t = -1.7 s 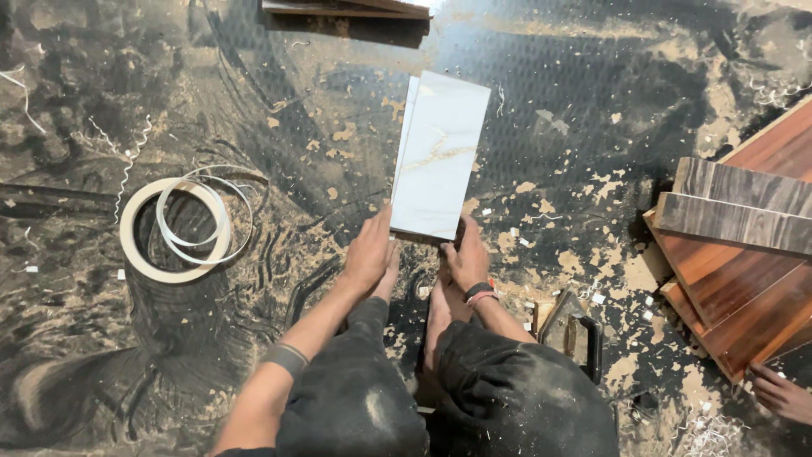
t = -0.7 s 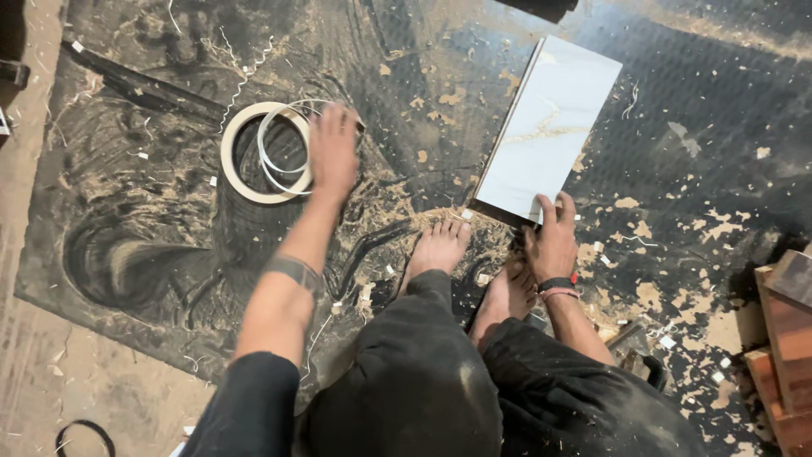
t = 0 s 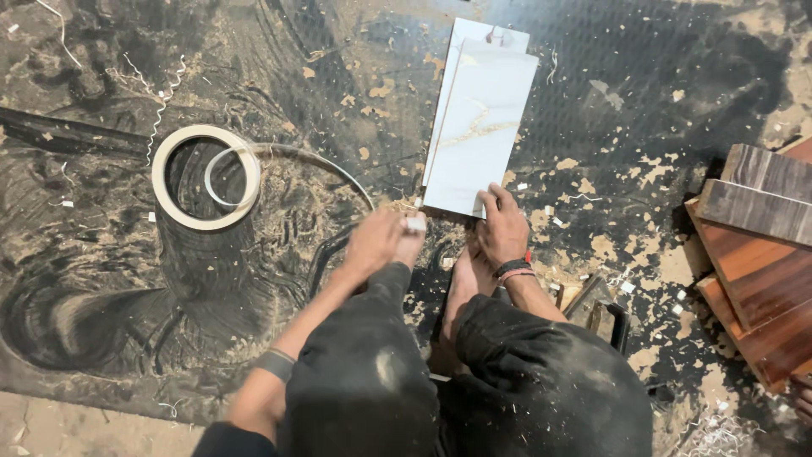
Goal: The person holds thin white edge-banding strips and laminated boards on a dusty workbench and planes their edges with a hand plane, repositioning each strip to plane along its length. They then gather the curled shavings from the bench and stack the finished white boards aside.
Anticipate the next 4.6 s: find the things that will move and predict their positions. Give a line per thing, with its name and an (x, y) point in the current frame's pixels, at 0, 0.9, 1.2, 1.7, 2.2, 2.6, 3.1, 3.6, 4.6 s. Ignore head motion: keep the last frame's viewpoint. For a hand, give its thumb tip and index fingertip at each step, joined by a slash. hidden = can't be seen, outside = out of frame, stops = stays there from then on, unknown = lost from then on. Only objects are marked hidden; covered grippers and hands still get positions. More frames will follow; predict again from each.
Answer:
stack of white marble-patterned boards: (477, 127) (481, 117) (479, 111) (476, 103) (347, 85) (308, 62) (313, 74) stops
thin white curled edge-banding strip: (285, 159) (296, 170) (292, 169) (293, 163) (267, 152) (259, 142) (277, 177) (299, 187) (302, 190)
left hand: (403, 223)/(400, 219) (420, 249)/(410, 238) (420, 245)/(412, 227) (430, 187)/(419, 160) (363, 178)/(333, 158) (343, 139)/(313, 126) (393, 223)/(383, 201) (429, 251)/(425, 211) (422, 254)/(427, 213)
right hand: (487, 223)/(483, 192) (482, 207)/(508, 170) (480, 200)/(503, 160) (472, 200)/(493, 154) (397, 185)/(401, 121) (454, 123)/(457, 84) (451, 238)/(455, 237) (460, 249)/(459, 249) (474, 248)/(473, 253)

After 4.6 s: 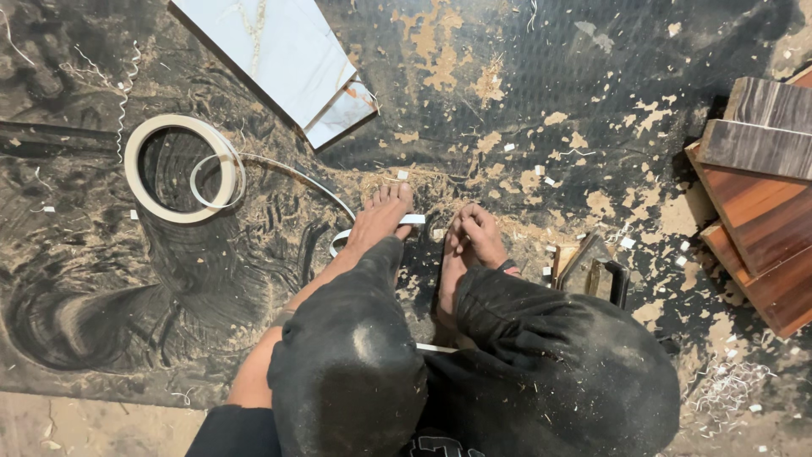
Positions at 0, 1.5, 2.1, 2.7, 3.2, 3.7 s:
thin white curled edge-banding strip: (273, 171) (274, 174) (255, 147) (275, 154) stops
left hand: (407, 227)/(406, 184) (409, 226)/(407, 182) (427, 206)/(424, 190) (410, 256)/(416, 237) (400, 253)/(406, 233) (400, 251)/(405, 231)
right hand: (459, 216)/(459, 221) (452, 217)/(452, 219) (467, 163)/(470, 162) (454, 254)/(458, 243) (455, 241)/(452, 246) (459, 245)/(460, 243)

